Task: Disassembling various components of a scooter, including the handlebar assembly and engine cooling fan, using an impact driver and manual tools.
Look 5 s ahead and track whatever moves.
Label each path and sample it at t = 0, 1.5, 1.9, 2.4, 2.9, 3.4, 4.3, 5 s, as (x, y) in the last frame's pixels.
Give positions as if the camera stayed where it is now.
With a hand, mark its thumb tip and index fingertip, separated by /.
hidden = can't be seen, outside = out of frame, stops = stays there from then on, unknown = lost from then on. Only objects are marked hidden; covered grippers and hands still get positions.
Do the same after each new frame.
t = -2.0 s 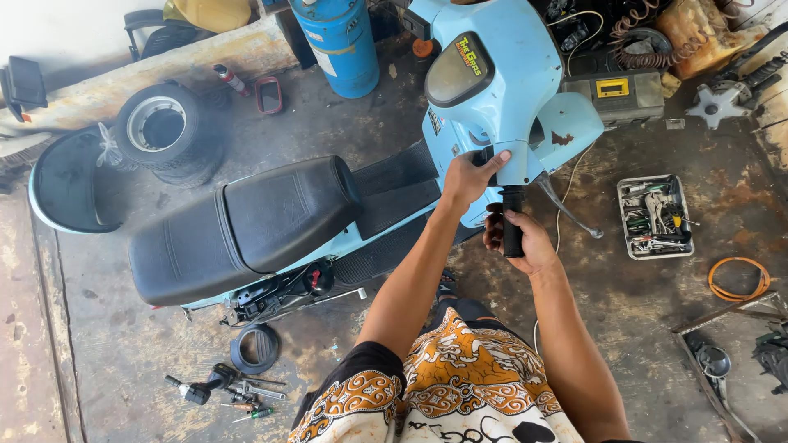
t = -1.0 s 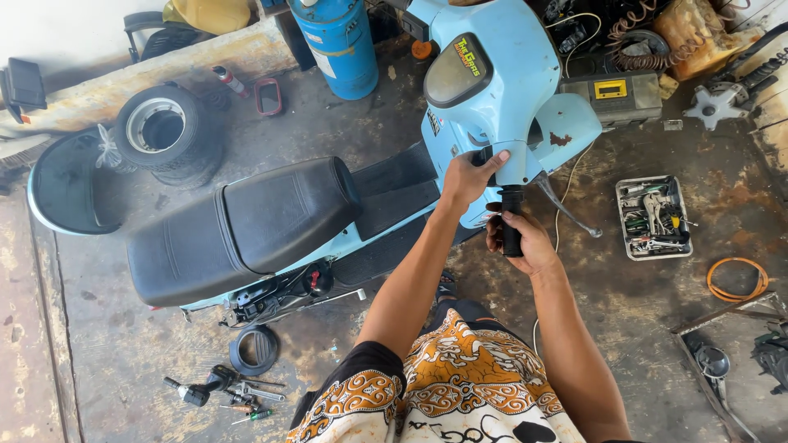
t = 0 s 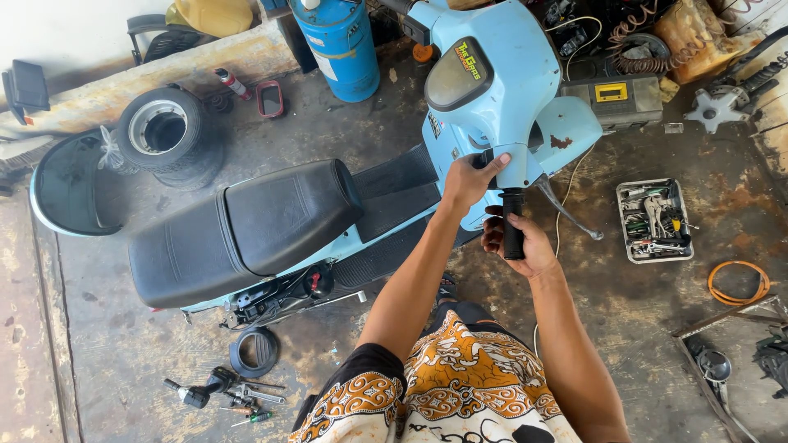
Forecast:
light blue scooter handlebar assembly: (494, 79) (490, 75) (501, 65) (518, 79) (500, 89) (502, 86) (487, 74) (493, 75)
left hand: (506, 155)/(490, 164) (497, 153)/(483, 164) (445, 165)/(451, 177) (420, 173)/(425, 178) (415, 177)/(417, 176) (416, 179)/(419, 179) (519, 139)/(503, 149) (521, 143)/(512, 163)
right hand: (512, 216)/(489, 207) (498, 212)/(488, 209) (454, 200)/(455, 196) (436, 173)/(436, 174) (426, 168)/(426, 167) (427, 171)/(427, 170) (544, 192)/(549, 202) (537, 205)/(546, 209)

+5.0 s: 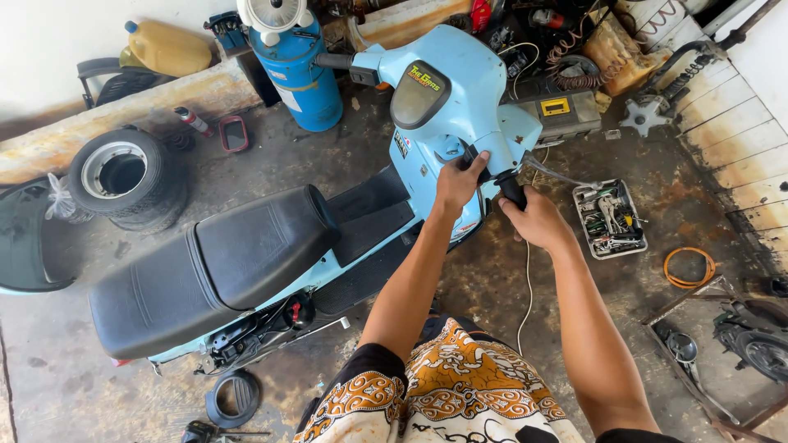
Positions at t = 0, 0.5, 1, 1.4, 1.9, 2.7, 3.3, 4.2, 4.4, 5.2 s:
right hand: (505, 208)/(513, 212) (505, 209)/(510, 211) (508, 207)/(506, 211) (506, 206)/(506, 210) (502, 211)/(509, 213) (496, 205)/(498, 212) (499, 209)/(507, 209) (490, 208)/(494, 213) (490, 209)/(504, 205) (493, 209)/(497, 212)

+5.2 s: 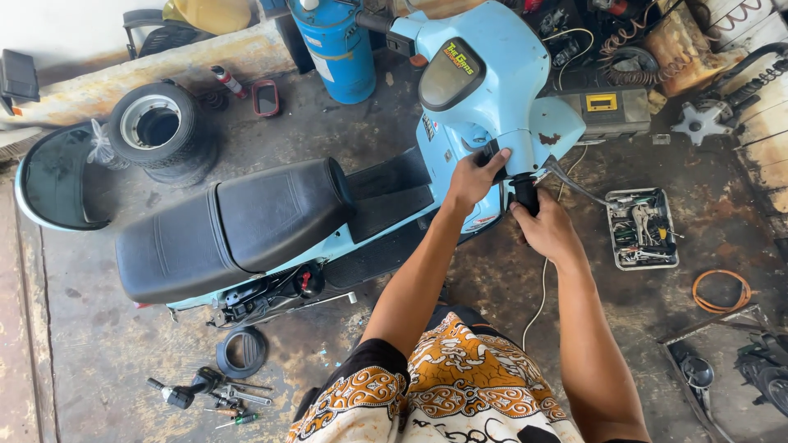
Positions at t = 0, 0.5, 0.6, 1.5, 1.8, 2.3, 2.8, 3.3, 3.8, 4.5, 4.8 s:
light blue scooter handlebar assembly: (488, 76) (487, 78) (487, 79) (486, 81) (486, 81) (484, 81) (485, 82) (484, 80) (481, 79) (473, 64) (479, 74)
left hand: (507, 149)/(500, 168) (506, 149)/(500, 168) (507, 149)/(499, 170) (504, 152)/(498, 169) (505, 153)/(497, 170) (504, 152)/(497, 168) (506, 152)/(497, 167) (506, 152)/(497, 168) (495, 143)/(491, 159) (464, 172)/(473, 182) (421, 198)/(428, 203)
right hand: (517, 208)/(521, 212) (518, 208)/(517, 213) (517, 204)/(517, 209) (515, 204)/(514, 209) (515, 205)/(515, 209) (517, 205)/(515, 209) (519, 205)/(517, 211) (519, 205)/(520, 210) (526, 202)/(559, 174) (567, 132)/(602, 98) (509, 141)/(519, 114)

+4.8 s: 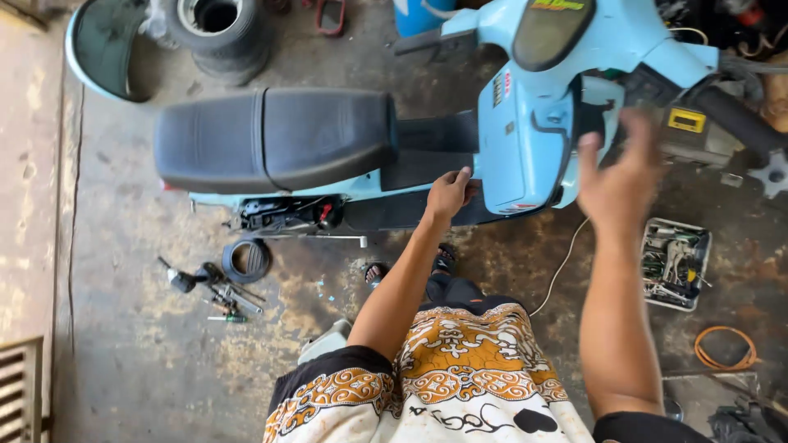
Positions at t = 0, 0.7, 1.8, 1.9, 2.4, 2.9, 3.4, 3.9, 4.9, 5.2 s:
left hand: (466, 170)/(469, 177) (359, 239)/(363, 243) (328, 260)/(337, 265) (324, 263)/(333, 266) (284, 280)/(287, 280) (304, 294)/(301, 285) stops
right hand: (592, 140)/(618, 115) (356, 243)/(361, 231) (333, 270)/(338, 260) (331, 274)/(335, 264) (271, 284)/(278, 282) (302, 283)/(308, 283) stops

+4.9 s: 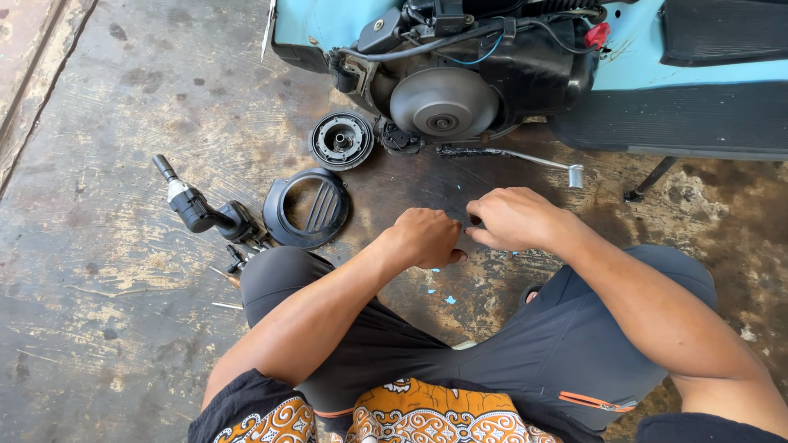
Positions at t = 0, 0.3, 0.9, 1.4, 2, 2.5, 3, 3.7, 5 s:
left hand: (456, 256)/(441, 240) (456, 256)/(442, 240) (458, 255)/(443, 239) (458, 255)/(444, 238) (457, 254)/(444, 238) (460, 254)/(447, 236) (464, 248)/(451, 228) (530, 201)/(522, 199) outside
right hand: (477, 230)/(482, 223) (477, 230)/(484, 224) (477, 229)/(484, 223) (476, 229)/(480, 220) (476, 229)/(481, 220) (479, 229)/(480, 217) (484, 217)/(483, 208) (573, 135)/(571, 148) unknown

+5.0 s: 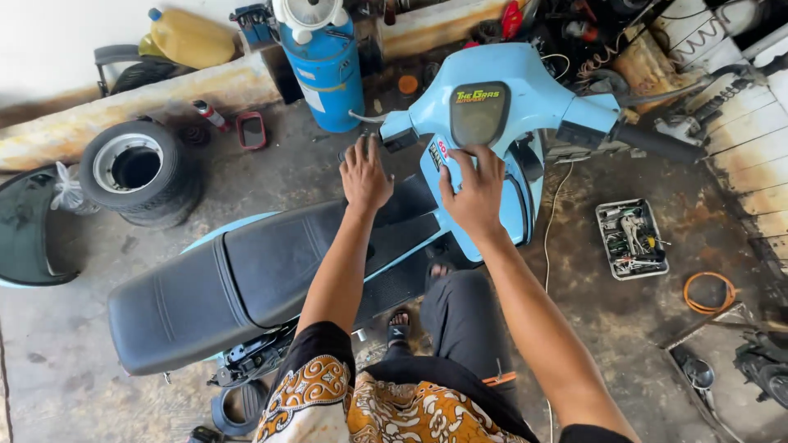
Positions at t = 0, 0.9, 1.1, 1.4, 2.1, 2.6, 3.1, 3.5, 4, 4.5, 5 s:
light blue scooter handlebar assembly: (492, 101) (508, 103) (505, 98) (504, 97) (504, 94) (506, 94) (507, 94) (505, 93) (509, 96) (517, 97) (494, 91)
left hand: (390, 177)/(371, 136) (385, 163)/(372, 148) (385, 164)/(375, 150) (386, 158)/(375, 151) (386, 156)/(376, 146) (392, 162)/(379, 128) (392, 164)/(382, 124) (385, 150)/(385, 118) (392, 163)/(390, 128) (405, 178)/(386, 140) (404, 305)/(398, 295)
right hand: (441, 163)/(447, 151) (441, 123)/(436, 111) (441, 119)/(437, 107) (444, 119)/(441, 105) (448, 122)/(443, 108) (451, 122)/(446, 110) (452, 122)/(448, 112) (454, 121)/(447, 114) (459, 122)/(452, 114) (469, 124)/(466, 116) (413, 255)/(407, 248)

